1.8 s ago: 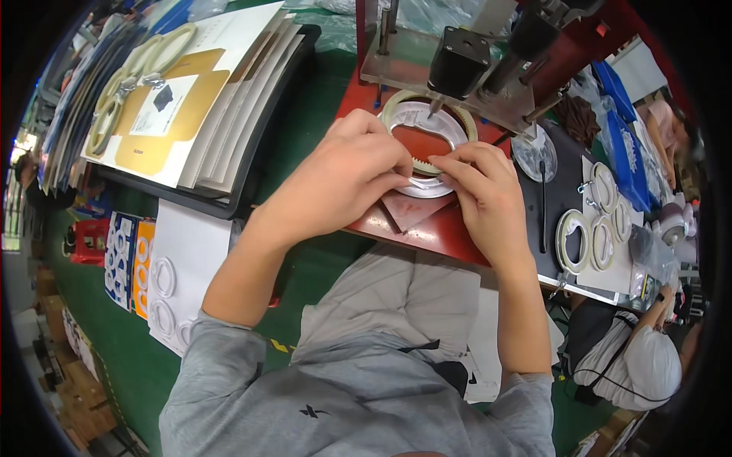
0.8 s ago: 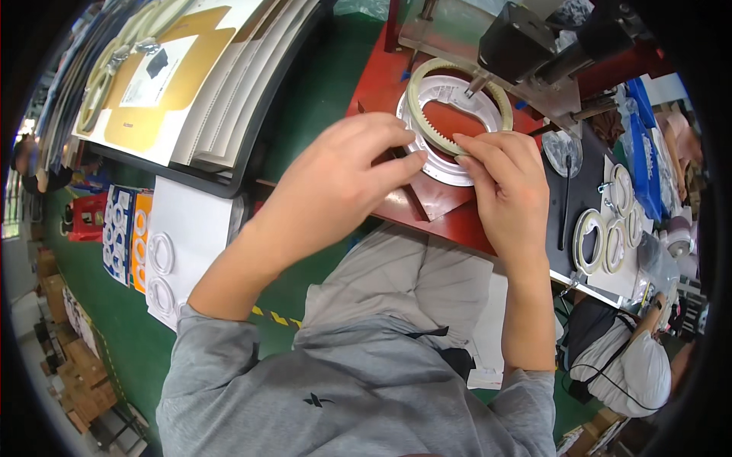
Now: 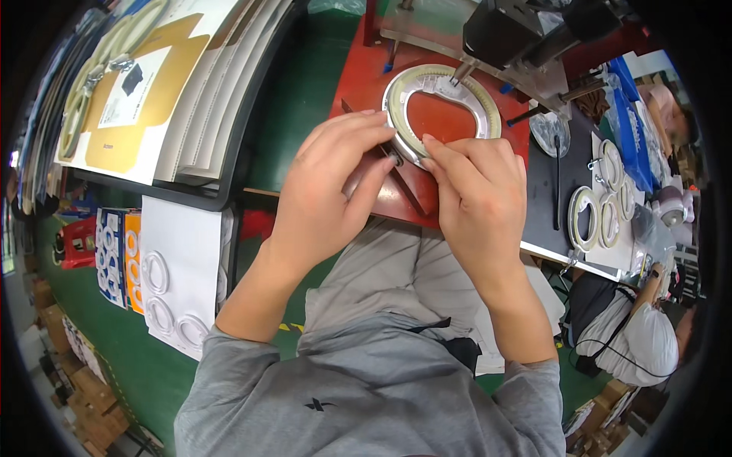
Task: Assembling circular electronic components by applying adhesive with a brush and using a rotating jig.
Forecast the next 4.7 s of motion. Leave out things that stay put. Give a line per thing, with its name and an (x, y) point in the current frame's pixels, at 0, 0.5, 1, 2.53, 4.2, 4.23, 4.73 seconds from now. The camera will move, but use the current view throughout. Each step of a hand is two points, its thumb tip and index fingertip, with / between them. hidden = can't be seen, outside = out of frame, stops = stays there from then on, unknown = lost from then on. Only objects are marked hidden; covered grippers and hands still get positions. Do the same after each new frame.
beige toothed ring with metal clasp: (443, 118) (445, 119) (446, 120) (437, 125) (414, 143) (397, 150) (400, 231)
white plastic ring housing: (440, 119) (441, 120) (448, 124) (439, 129) (408, 135) (390, 142) (373, 204)
left hand: (381, 161)/(394, 133) (404, 116)/(405, 88) (404, 117)/(402, 92) (396, 106)/(403, 84) (374, 145)/(383, 143) (340, 156)/(356, 146) (367, 257)/(365, 239)
right hand: (436, 165)/(433, 144) (436, 169)/(433, 148) (446, 165)/(498, 104) (489, 117)/(475, 89) unknown

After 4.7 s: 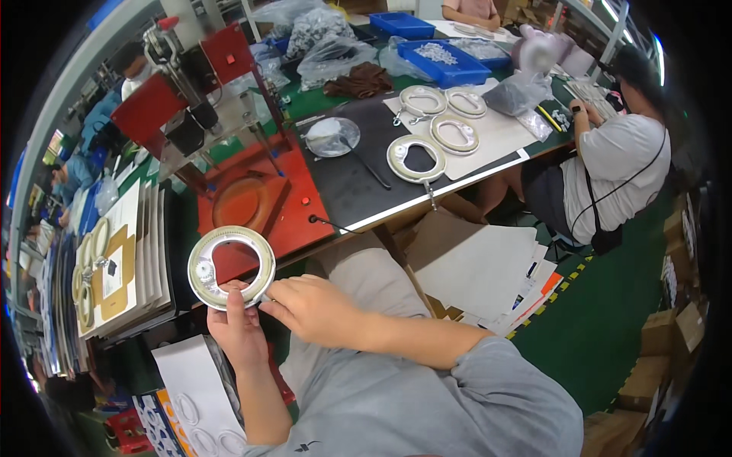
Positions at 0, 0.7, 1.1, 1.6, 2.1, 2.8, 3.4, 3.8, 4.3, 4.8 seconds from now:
beige toothed ring with metal clasp: (231, 267) (331, 236) (411, 190) (495, 131) hidden hidden hidden hidden hidden hidden
white plastic ring housing: (231, 267) (329, 236) (411, 190) (495, 131) hidden hidden hidden hidden hidden hidden
white plastic ring housing: (185, 408) (185, 408) (185, 408) (185, 408) (185, 408) (183, 400) (207, 235) (243, 203) stops
left hand: (229, 291)/(230, 285) (322, 267)/(323, 260) (415, 239)/(416, 227) (360, 301)/(361, 294) (232, 345)/(235, 344) (195, 397)/(186, 398) (233, 256)/(227, 241) (263, 234)/(263, 219) (188, 251)/(178, 234) (105, 242)/(108, 255)
right hand: (266, 309)/(272, 301) (361, 295)/(368, 287) (450, 225)/(443, 222) (527, 153)/(524, 161) (473, 168)/(472, 172) (312, 321)/(317, 322) (308, 330)/(312, 327) (305, 337)/(308, 335) (298, 346)/(301, 344) (303, 340)/(305, 338)

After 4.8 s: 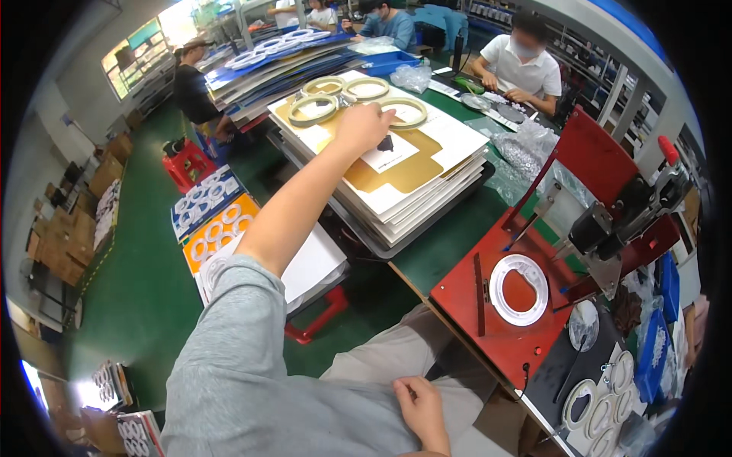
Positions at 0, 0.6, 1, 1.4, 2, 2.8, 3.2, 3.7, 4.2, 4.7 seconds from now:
beige toothed ring with metal clasp: (400, 112) (440, 227) (447, 354) (468, 382) (480, 384) (474, 380) (484, 387) (481, 379) (496, 370) (465, 359)
black adhesive brush: (569, 370) (569, 370) (569, 370) (569, 370) (569, 370) (569, 370) (569, 370) (569, 370) (569, 370) (569, 355)
left hand: (394, 113)/(378, 119) (418, 196)/(425, 179) (423, 331)/(439, 301) (417, 351)/(436, 341) (441, 373)/(466, 355) (441, 366)/(460, 351) (437, 371)/(460, 352) (441, 375)/(452, 354) (457, 361)/(472, 342) (436, 350)/(452, 330)
right hand: (397, 385)/(398, 384) (430, 363)/(428, 360) (483, 366)/(464, 357) (488, 387)/(483, 386) (496, 393)/(514, 359) (524, 392)/(492, 406) (537, 399)/(507, 421) (534, 396)/(508, 414) (547, 386)/(517, 408) (562, 363)/(568, 369)

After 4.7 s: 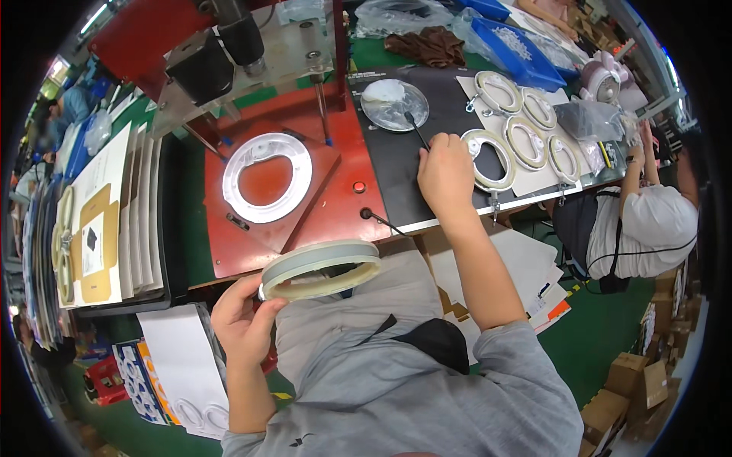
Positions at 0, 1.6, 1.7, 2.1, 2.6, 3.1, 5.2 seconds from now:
beige toothed ring with metal clasp: (320, 270) (342, 292) (341, 294) (336, 320) (347, 317) (315, 294) (299, 142)
black adhesive brush: (421, 137) (397, 219) (393, 224) (334, 256) (423, 302) (451, 141) (387, 170)
left hand: (283, 302)/(270, 275) (264, 289)/(260, 261) (265, 290)/(262, 262) (267, 303)/(256, 282) (297, 322)/(296, 298) (253, 300)/(254, 282) (282, 181)/(263, 157)
right hand: (423, 150)/(436, 148) (432, 232)/(416, 210) (429, 237)/(412, 214) (391, 259)/(365, 240) (496, 306)/(459, 276) (459, 157)/(457, 141) unknown

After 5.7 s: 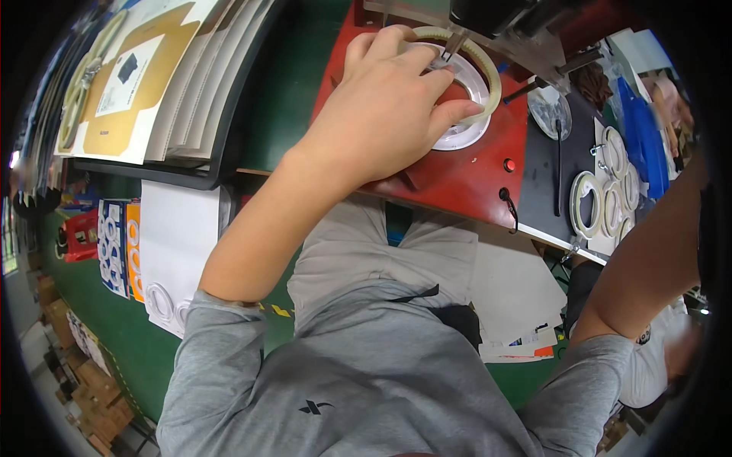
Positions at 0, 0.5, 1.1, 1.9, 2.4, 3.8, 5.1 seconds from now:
beige toothed ring with metal clasp: (452, 73) (449, 72) (457, 76) (458, 75) (450, 78) (459, 80) (446, 96)
left hand: (461, 112)/(450, 81) (480, 103)/(464, 75) (342, 112)/(333, 84) (410, 114)/(423, 90) (411, 120)/(419, 110) (393, 143)/(418, 115) (410, 81)/(422, 65)

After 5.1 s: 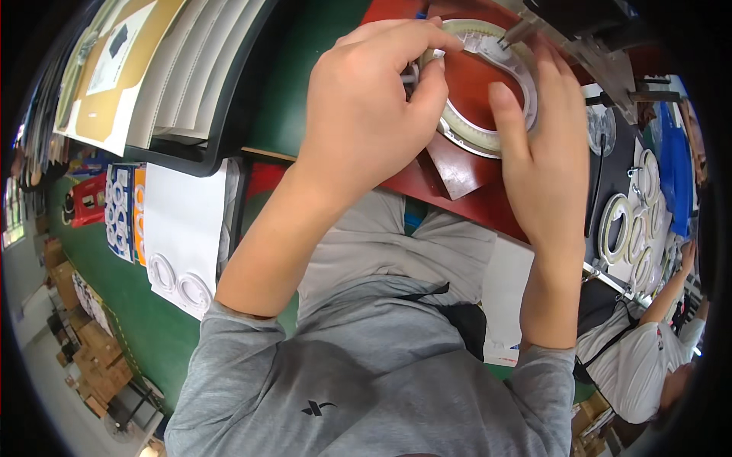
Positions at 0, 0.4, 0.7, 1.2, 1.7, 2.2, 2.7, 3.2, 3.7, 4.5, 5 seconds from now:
white plastic ring housing: (478, 89) (478, 90) (493, 91) (454, 69) (489, 192) (648, 177) (625, 124) (623, 142) (624, 146) hidden hidden
beige toothed ring with metal clasp: (478, 86) (478, 86) (497, 89) (459, 71) (498, 198) (652, 181) (627, 127) (625, 144) (626, 148) hidden hidden
left hand: (434, 66)/(452, 48) (441, 70)/(453, 44) (450, 59)/(437, 21) (421, 42)/(402, 31) (447, 236)/(445, 160) (530, 297)/(540, 284) (473, 292)/(477, 284) (460, 291)/(462, 284) (458, 285)/(460, 279) (312, 204)/(310, 198) (205, 244)/(181, 245)

